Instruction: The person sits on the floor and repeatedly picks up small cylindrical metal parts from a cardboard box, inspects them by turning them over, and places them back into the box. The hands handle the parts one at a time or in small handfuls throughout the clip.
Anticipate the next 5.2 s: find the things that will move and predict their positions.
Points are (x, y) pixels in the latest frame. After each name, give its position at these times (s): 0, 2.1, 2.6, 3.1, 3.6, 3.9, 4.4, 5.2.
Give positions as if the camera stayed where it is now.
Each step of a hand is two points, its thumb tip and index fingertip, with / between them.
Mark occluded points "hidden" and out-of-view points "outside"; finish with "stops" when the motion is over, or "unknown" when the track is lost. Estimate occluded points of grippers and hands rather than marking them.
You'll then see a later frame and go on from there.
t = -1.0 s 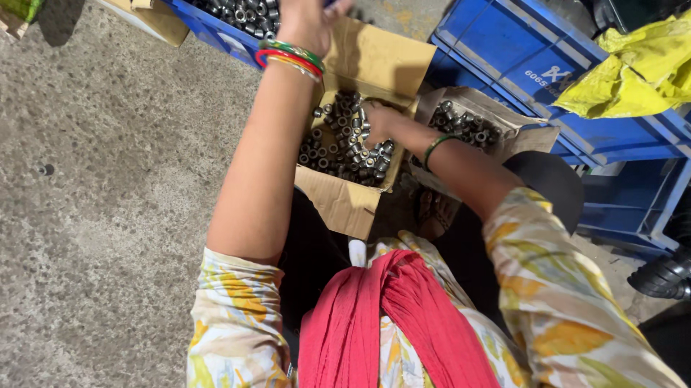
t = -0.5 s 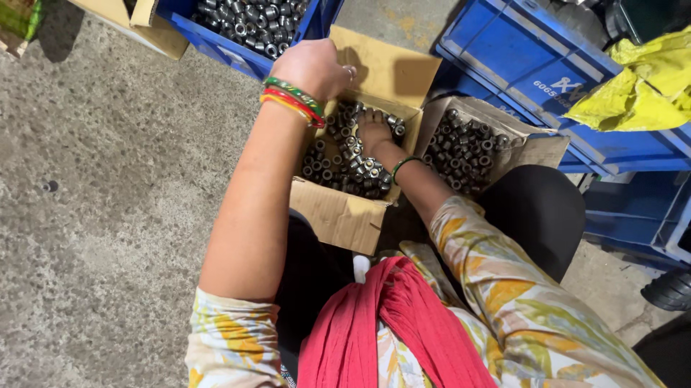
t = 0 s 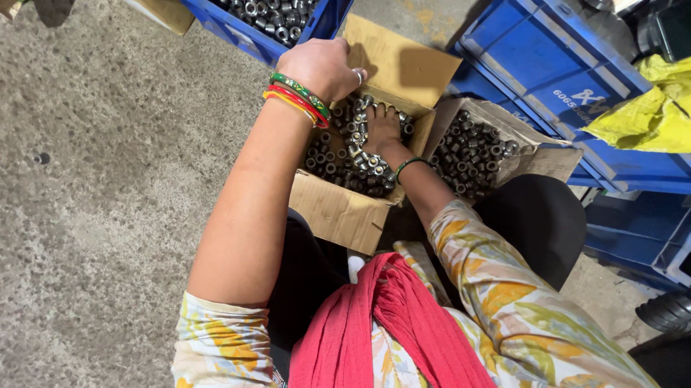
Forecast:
handful of cylindrical metal parts: hidden (338, 55) (368, 70) (380, 85) (374, 88) (364, 78) (332, 41) (370, 67)
left hand: (364, 74)/(339, 57) (340, 25)/(351, 37) outside/(391, 30) outside/(416, 45) (363, 14)/(405, 54) (358, 14)/(390, 41) (295, 8)/outside (329, 31)/outside
right hand: (363, 148)/(369, 104) (346, 123)/(351, 105) (332, 159)/(332, 112) (334, 149)/(341, 113) (336, 154)/(334, 135) (340, 144)/(332, 133) outside (467, 48)/outside

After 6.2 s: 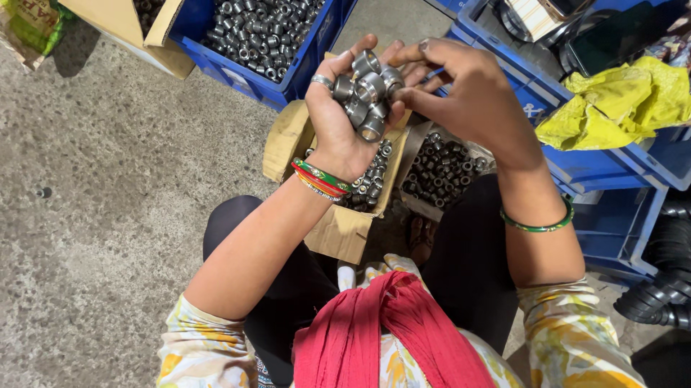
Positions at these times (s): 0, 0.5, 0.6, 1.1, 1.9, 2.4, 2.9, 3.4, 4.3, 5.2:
handful of cylindrical metal parts: (364, 97) (361, 102) (361, 102) (376, 116) (376, 118) (371, 102) (378, 115) (375, 104) stops
cylindrical steel part: (391, 81) (392, 88) (392, 91) (415, 48) (406, 65) (412, 71) (412, 63) (418, 68) (416, 65) (419, 71)
left hand: (342, 52)/(375, 36) (340, 58)/(366, 54) (344, 57)/(368, 56) (376, 69)/(397, 57) (386, 71)/(403, 70) (399, 80)/(407, 76) (391, 70)/(407, 68) (402, 82)/(413, 76) (409, 76)/(414, 74) (411, 90)/(416, 81)
right hand: (404, 92)/(405, 60) (406, 103)/(394, 70) (404, 103)/(391, 70) (425, 64)/(425, 30) (420, 77)/(421, 57) (425, 64)/(423, 54) (424, 74)/(428, 54) (427, 72)/(432, 51) (425, 77)/(441, 53) (426, 84)/(442, 40)

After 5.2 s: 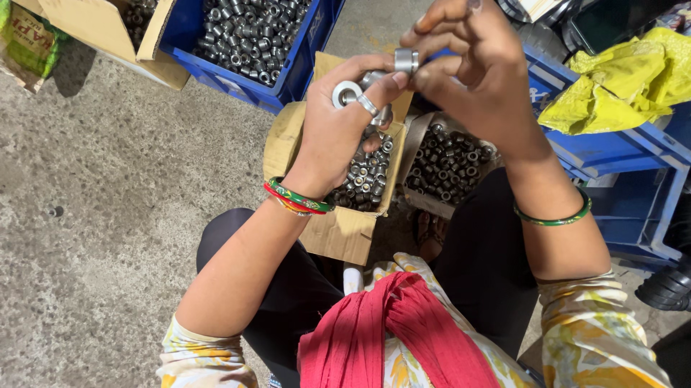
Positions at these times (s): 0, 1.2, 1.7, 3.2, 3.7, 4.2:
handful of cylindrical metal parts: (363, 102) (371, 116) (373, 108) (366, 117) (358, 108) (367, 121)
cylindrical steel part: (406, 61) (402, 65) (401, 49) (400, 48) (394, 59) (402, 54)
left hand: (399, 83)/(405, 72) (378, 64)/(394, 76) (380, 67)/(398, 56) (376, 66)/(390, 72) (383, 70)/(385, 63) (375, 62)/(383, 86)
right hand: (415, 74)/(428, 26) (407, 81)/(424, 27) (402, 61)/(425, 17) (412, 55)/(441, 3) (398, 71)/(407, 37) (401, 67)/(432, 18)

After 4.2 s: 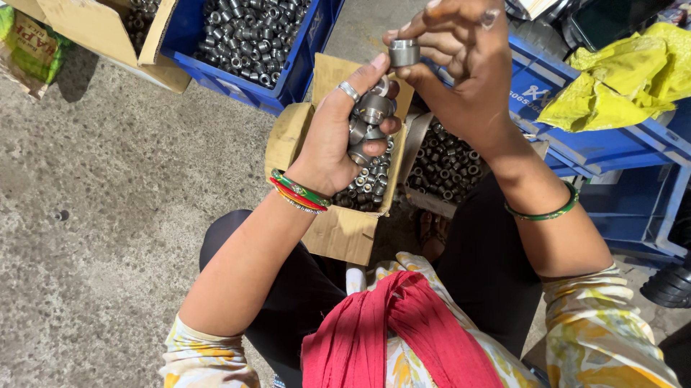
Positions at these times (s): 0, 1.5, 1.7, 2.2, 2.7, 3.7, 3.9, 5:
handful of cylindrical metal parts: (369, 121) (370, 120) (374, 122) (372, 120) (364, 111) (360, 109) (368, 116) (366, 115)
cylindrical steel part: (404, 53) (409, 57) (407, 58) (402, 54) (417, 46) (449, 65) (449, 67) (444, 79)
cylindrical steel part: hidden hidden hidden hidden hidden (395, 57) (408, 51) (394, 60)
left hand: (377, 61)/(385, 85) (381, 64)/(394, 69) (384, 67)/(394, 84) (379, 63)/(388, 86) (350, 56)/(383, 63) (358, 58)/(379, 48) (376, 69)/(395, 59) (373, 63)/(392, 66)
right hand: (403, 66)/(433, 17) (400, 65)/(442, 19) (399, 68)/(436, 23) (397, 74)/(422, 23) (411, 65)/(444, 3) (408, 62)/(420, 31) (419, 40)/(426, 20) (401, 69)/(410, 45)

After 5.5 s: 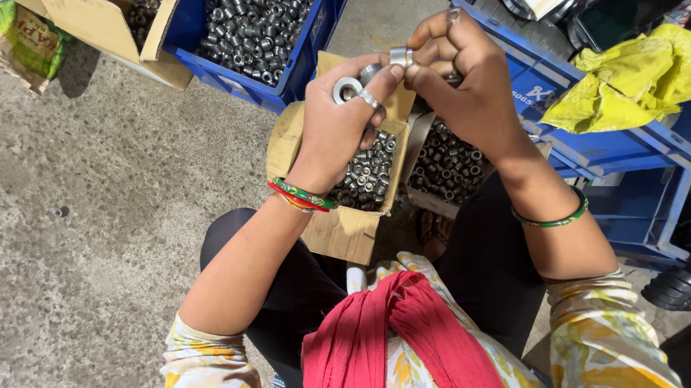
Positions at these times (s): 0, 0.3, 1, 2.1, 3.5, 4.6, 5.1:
handful of cylindrical metal parts: (360, 91) (364, 91) (364, 96) (358, 87) (364, 90) (365, 92) (377, 102)
cylindrical steel part: (453, 78) (445, 89) (463, 68) (457, 86) hidden hidden (442, 92)
cylindrical steel part: (401, 60) (408, 61) (411, 63) (409, 59) (408, 62) (411, 63) (417, 70)
left hand: (396, 75)/(400, 69) (402, 85)/(400, 71) (402, 91)/(401, 63) (400, 79)/(401, 65) (397, 93)/(400, 65) (401, 93)/(403, 65) (408, 100)/(408, 69)
right hand: (413, 68)/(418, 49) (426, 56)/(419, 48) (429, 72)/(426, 49) (421, 74)/(428, 50) (425, 67)/(424, 50) (422, 60)/(425, 42) (429, 44)/(406, 60)

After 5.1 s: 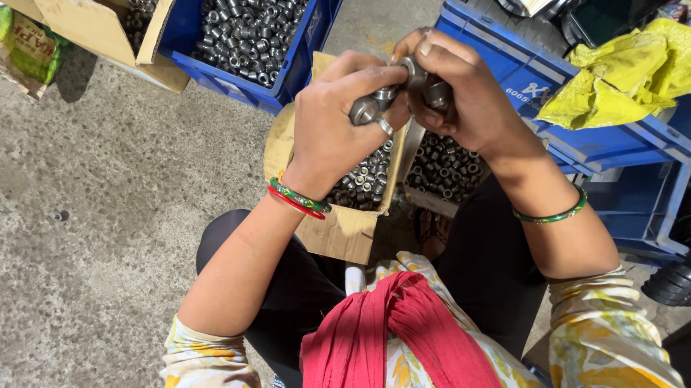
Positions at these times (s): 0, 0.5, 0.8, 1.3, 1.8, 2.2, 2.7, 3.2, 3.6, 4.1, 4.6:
handful of cylindrical metal parts: (373, 106) (355, 115) (366, 127) (389, 120) (377, 133) (378, 135) (370, 124) (370, 125) (360, 114) (362, 118) (364, 118)
cylindrical steel part: (437, 95) (461, 74) (471, 66) (464, 74) (461, 72) (461, 82) (463, 71) (461, 73) (455, 81) (447, 91) hidden
cylindrical steel part: (411, 73) (407, 60) (420, 40) (430, 25) (428, 32) (420, 39) (418, 50) (420, 52) (441, 67) (444, 73) (445, 77)
cylindrical steel part: hidden hidden hidden hidden hidden hidden hidden hidden (365, 80) (394, 57) (399, 65)
left hand: (403, 103)/(402, 73) (385, 93)/(405, 64) (398, 102)/(420, 46) (430, 122)/(420, 37) (401, 96)/(407, 45) (395, 94)/(408, 51) (375, 76)/(396, 57) (376, 78)/(404, 65) (349, 66)/(379, 46) (368, 54)/(389, 60) (371, 61)/(394, 73)
right hand: (423, 47)/(401, 64) (409, 76)/(431, 23) (427, 61)/(449, 6) (447, 32)/(426, 6) (452, 40)/(428, 10) (439, 48)/(436, 5) (409, 73)/outside (425, 63)/(442, 17) (404, 68)/(399, 52) (393, 70)/(407, 49) (386, 79)/(405, 51)

